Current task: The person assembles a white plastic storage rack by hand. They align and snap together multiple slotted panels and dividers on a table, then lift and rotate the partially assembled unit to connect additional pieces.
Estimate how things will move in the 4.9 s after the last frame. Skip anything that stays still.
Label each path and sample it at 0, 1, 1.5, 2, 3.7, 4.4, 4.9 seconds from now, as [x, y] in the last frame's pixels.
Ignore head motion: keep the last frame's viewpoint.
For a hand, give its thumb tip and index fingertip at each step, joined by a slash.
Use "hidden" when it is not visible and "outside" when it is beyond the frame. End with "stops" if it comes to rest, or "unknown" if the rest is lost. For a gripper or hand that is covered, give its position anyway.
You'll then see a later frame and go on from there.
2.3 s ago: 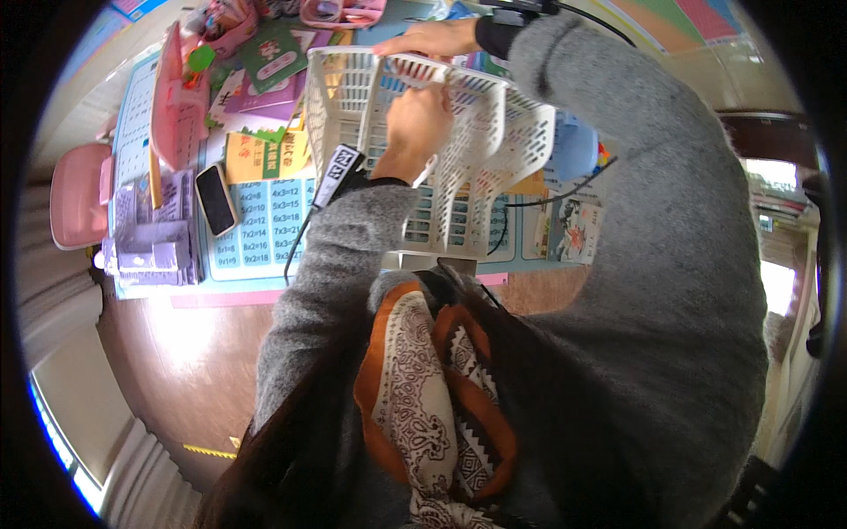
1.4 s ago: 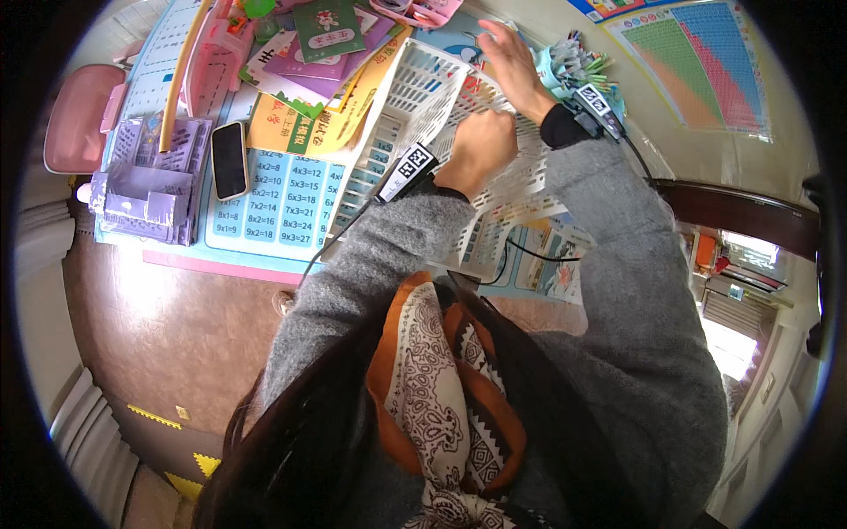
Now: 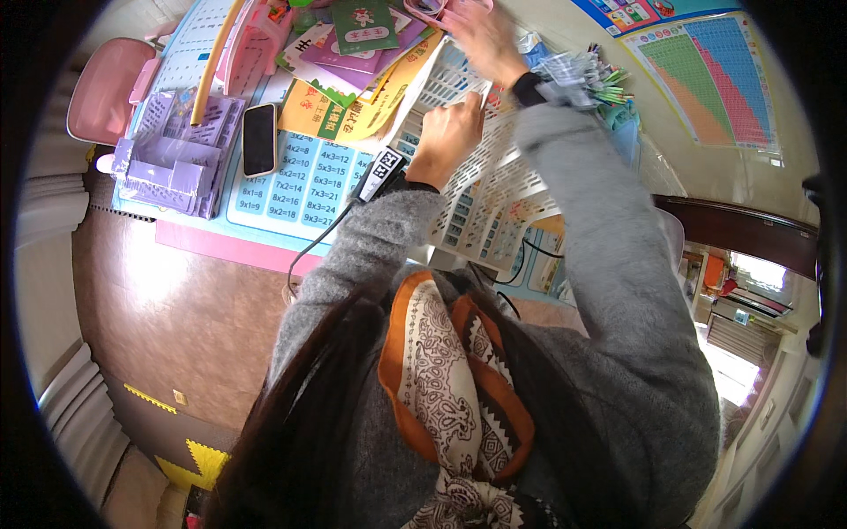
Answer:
white slotted plastic storage rack: [479, 156] [480, 151] [466, 150] [480, 152] [509, 179] [500, 194] [452, 272]
left hand: [484, 101]/[467, 107] [439, 90]/[425, 94] [437, 79]/[419, 92] [487, 125]/[471, 108] [429, 212]/[435, 163] [408, 142]/[435, 114] [355, 138]/[397, 131]
right hand: [439, 19]/[456, 3] outside outside [494, 41]/[495, 60] [582, 254]/[571, 228] [579, 242]/[600, 211] [580, 229]/[575, 191]

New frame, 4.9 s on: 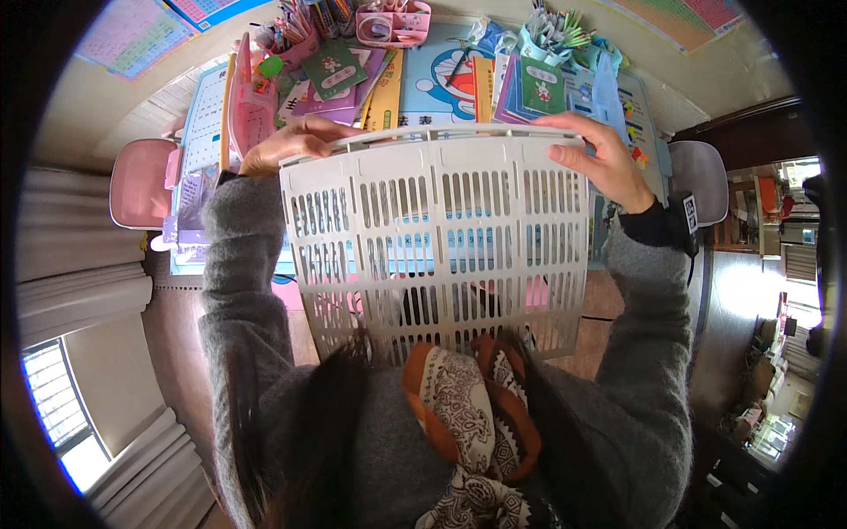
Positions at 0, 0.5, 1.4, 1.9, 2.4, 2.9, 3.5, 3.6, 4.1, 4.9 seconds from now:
white slotted plastic storage rack: [439, 241] [451, 248] [448, 248] [450, 256] [446, 245] [450, 244] stops
left hand: [323, 155]/[361, 140] [427, 171]/[414, 124] [456, 188]/[442, 134] [459, 177]/[457, 133] [456, 163]/[455, 122] [477, 165]/[475, 129] [416, 132]/[404, 82] [398, 149]/[382, 108] [401, 162]/[382, 132] [388, 148]/[387, 134]
right hand: [550, 159]/[534, 127] [513, 181]/[530, 138] [501, 192]/[514, 140] [473, 186]/[481, 135] [466, 181]/[475, 129] [490, 181]/[505, 137] [504, 174]/[522, 130] [506, 175]/[519, 129] [423, 173]/[426, 124] [409, 171]/[410, 130]

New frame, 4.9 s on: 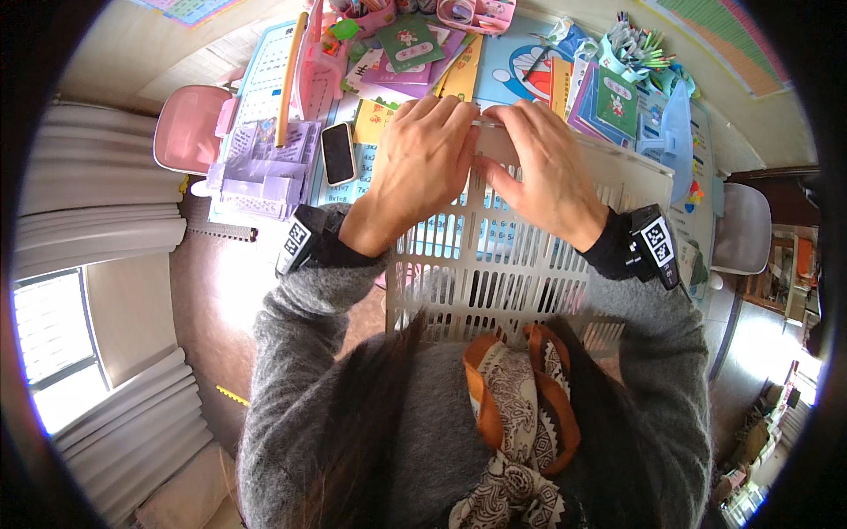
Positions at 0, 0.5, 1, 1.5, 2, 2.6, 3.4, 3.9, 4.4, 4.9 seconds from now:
white slotted plastic storage rack: [516, 238] [517, 236] [514, 237] [509, 234] [499, 224] [505, 229] [493, 218] [507, 244] [535, 250] [517, 248]
left hand: [471, 133]/[472, 119] [464, 127]/[460, 116] [506, 154]/[494, 119] [509, 159]/[512, 127] [426, 136]/[404, 104] [417, 145]/[400, 127] [359, 133]/[353, 122] [554, 182]/[552, 151] [585, 199]/[590, 174] [582, 195]/[586, 179]
right hand: [487, 161]/[496, 119] [486, 164]/[494, 118] [510, 176]/[535, 120] [519, 166]/[541, 128] [466, 170]/[468, 111] [452, 167]/[456, 124] [620, 135]/[609, 115] [610, 201]/[627, 170] [619, 221]/[639, 191] [614, 212]/[624, 193]

